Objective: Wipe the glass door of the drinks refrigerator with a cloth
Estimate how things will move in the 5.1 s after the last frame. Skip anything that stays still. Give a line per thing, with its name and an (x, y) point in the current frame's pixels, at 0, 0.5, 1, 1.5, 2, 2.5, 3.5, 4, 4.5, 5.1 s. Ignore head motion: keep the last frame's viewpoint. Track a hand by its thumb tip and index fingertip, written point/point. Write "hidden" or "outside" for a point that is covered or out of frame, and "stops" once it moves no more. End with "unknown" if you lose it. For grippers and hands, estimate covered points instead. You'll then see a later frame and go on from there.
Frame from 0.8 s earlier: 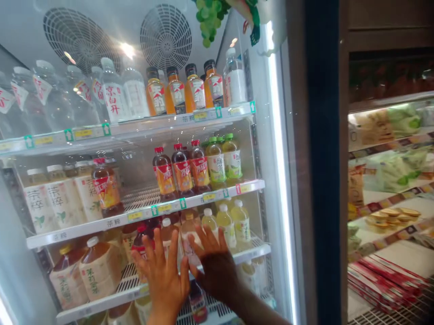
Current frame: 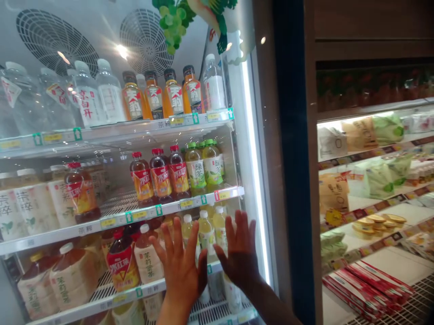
small white cloth: hidden hidden (92, 272) (37, 240) (30, 176) (107, 116) hidden hidden (29, 142) (11, 166)
left hand: (199, 244)/(195, 223) (143, 261)/(131, 244) (56, 284)/(22, 270) outside (7, 217)/outside (64, 180)/(31, 146) (160, 150)/(156, 115) (77, 161)/(47, 121) outside outside
right hand: (215, 233)/(227, 210) (168, 253)/(177, 229) (79, 276)/(76, 252) (23, 256)/outside (12, 207)/outside (92, 158)/(79, 118) (174, 135)/(176, 83) (95, 166)/(84, 115) (17, 187)/outside (1, 212)/outside

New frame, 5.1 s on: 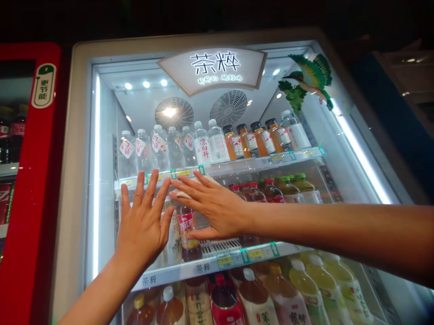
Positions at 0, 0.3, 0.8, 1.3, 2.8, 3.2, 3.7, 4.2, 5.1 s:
small white cloth: (198, 190) (233, 180) (314, 168) hidden (193, 197) (198, 200) (274, 159) (349, 174) (312, 205)
left hand: (170, 207)/(171, 178) (204, 198)/(207, 167) (284, 186)/(294, 155) (336, 178)/(345, 148) (160, 214)/(152, 183) (167, 226)/(158, 196) (232, 211)/(232, 179) (313, 196)/(320, 163) (268, 217)/(266, 184)
right hand: (186, 234)/(170, 189) (222, 217)/(206, 173) (305, 203)/(293, 159) (353, 179)/(353, 138) (191, 236)/(168, 191) (194, 252)/(170, 205) (251, 206)/(246, 160) (335, 209)/(330, 163) (307, 247)/(291, 197)

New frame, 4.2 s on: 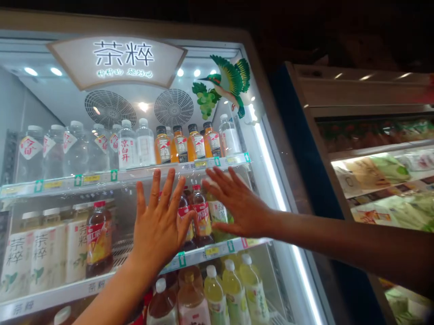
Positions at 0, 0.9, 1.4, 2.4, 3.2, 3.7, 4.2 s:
small white cloth: (222, 189) (182, 220) (90, 218) (201, 262) (272, 272) (218, 289) (115, 282)
left hand: (191, 210)/(187, 178) (140, 234)/(132, 200) (23, 272)/(5, 236) (143, 302)/(131, 266) (226, 299)/(221, 261) (168, 322)/(166, 285) outside
right hand: (211, 223)/(205, 177) (169, 265)/(160, 213) (39, 296)/(51, 231) (162, 317)/(175, 260) (244, 297)/(255, 248) (188, 322)/(201, 273) outside/(95, 280)

